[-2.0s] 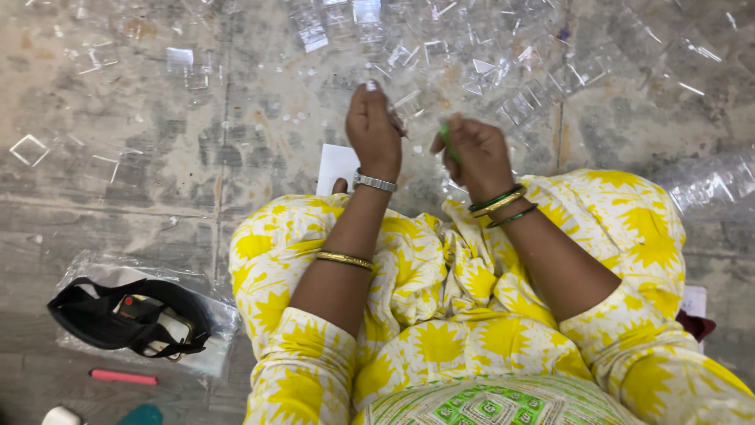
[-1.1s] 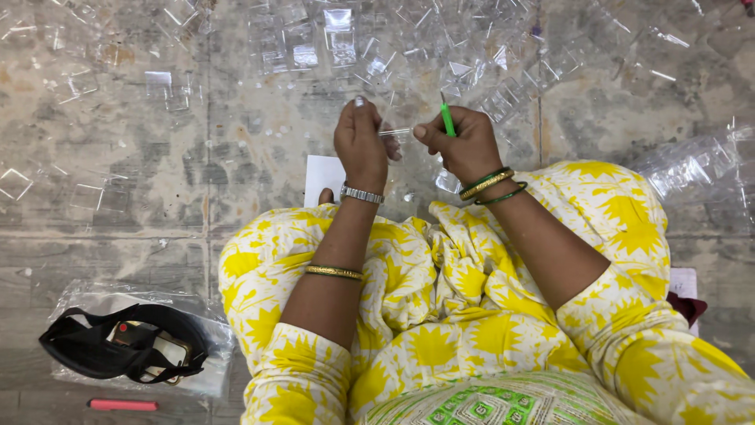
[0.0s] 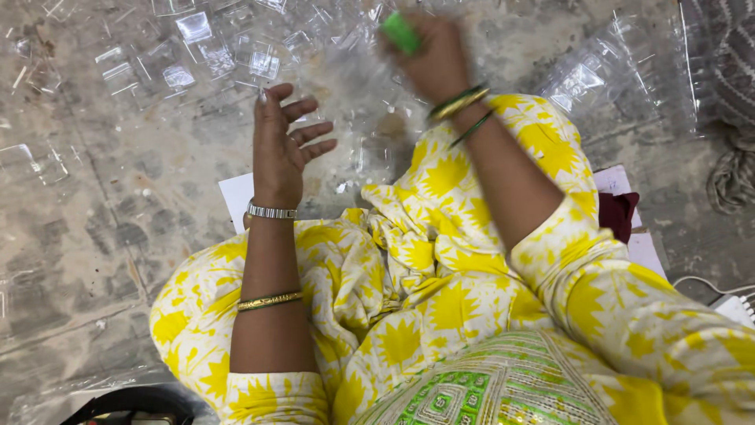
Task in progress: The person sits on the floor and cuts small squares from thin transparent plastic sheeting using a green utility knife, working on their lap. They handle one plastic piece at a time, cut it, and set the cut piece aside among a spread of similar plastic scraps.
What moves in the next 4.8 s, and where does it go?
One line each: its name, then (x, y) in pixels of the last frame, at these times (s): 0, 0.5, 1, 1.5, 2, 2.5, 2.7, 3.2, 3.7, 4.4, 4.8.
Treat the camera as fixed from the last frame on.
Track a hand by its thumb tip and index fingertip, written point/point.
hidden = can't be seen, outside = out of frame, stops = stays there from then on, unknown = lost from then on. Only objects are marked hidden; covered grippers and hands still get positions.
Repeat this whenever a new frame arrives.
green utility knife: (401, 33) (493, 10) (401, 71) (366, 90) (343, 89) (340, 106) (346, 117) (380, 70) (373, 97) (371, 73) (376, 69)
clear plastic piece: hidden hidden (364, 54) (319, 118) (308, 117) (302, 127) (285, 120) (336, 116) (342, 123) (340, 113) (338, 109)
left hand: (266, 100)/(285, 99) (280, 103)/(276, 101) (293, 106)/(293, 107) (280, 95)/(303, 104) (272, 100)/(298, 121) (265, 96)/(292, 114) (249, 95)/(280, 111) (334, 127)/(327, 116) (340, 145)/(340, 136) (309, 117)/(314, 113) (314, 114)/(316, 122)
right hand: (387, 38)/(389, 34) (487, 20)/(500, 11) (387, 72)/(390, 59) (343, 105)/(341, 88) (342, 87)/(350, 100) (340, 107)/(352, 118) (342, 108)/(345, 118) (356, 80)/(357, 77) (364, 97)/(351, 97) (358, 78)/(356, 76) (355, 73)/(357, 74)

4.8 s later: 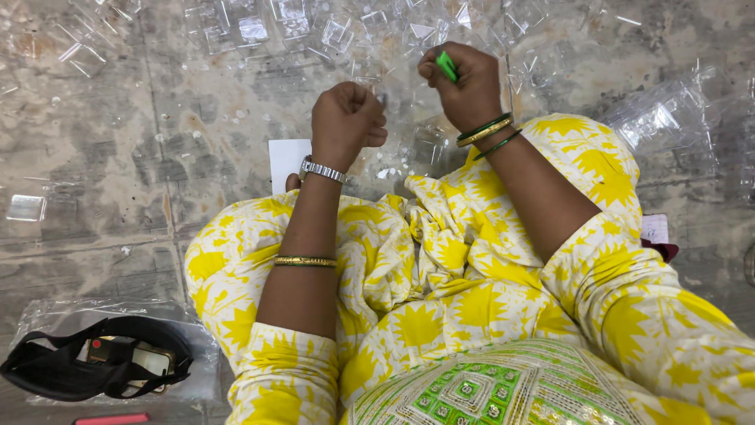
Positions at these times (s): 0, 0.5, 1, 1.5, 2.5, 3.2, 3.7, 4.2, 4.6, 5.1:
green utility knife: (447, 67) (439, 75) (410, 80) (418, 80) (527, 30) (440, 73) (420, 89) (410, 88) (393, 98) (401, 114)
clear plastic piece: (403, 97) (394, 108) (373, 95) (353, 103) (507, 61) (540, 66) stops
clear plastic piece: hidden hidden hidden hidden hidden (396, 97) (361, 107) (367, 112) (355, 99) (357, 94)
left hand: (375, 97)/(374, 105) (349, 72)/(376, 95) (338, 70)/(369, 86) (317, 72)/(347, 87) (330, 92)/(322, 79) (347, 86)/(354, 90) (332, 80)/(344, 97) (343, 83)/(347, 100) (317, 77)/(324, 100) (314, 79)/(328, 95)
right hand: (425, 66)/(427, 67) (410, 75)/(411, 75) (410, 75)/(413, 94) (392, 83)/(392, 88) (512, 44)/(530, 35) (421, 86)/(421, 75) (392, 93)/(395, 99) (411, 81)/(412, 88) (395, 96)/(399, 115) (401, 87)/(389, 128)

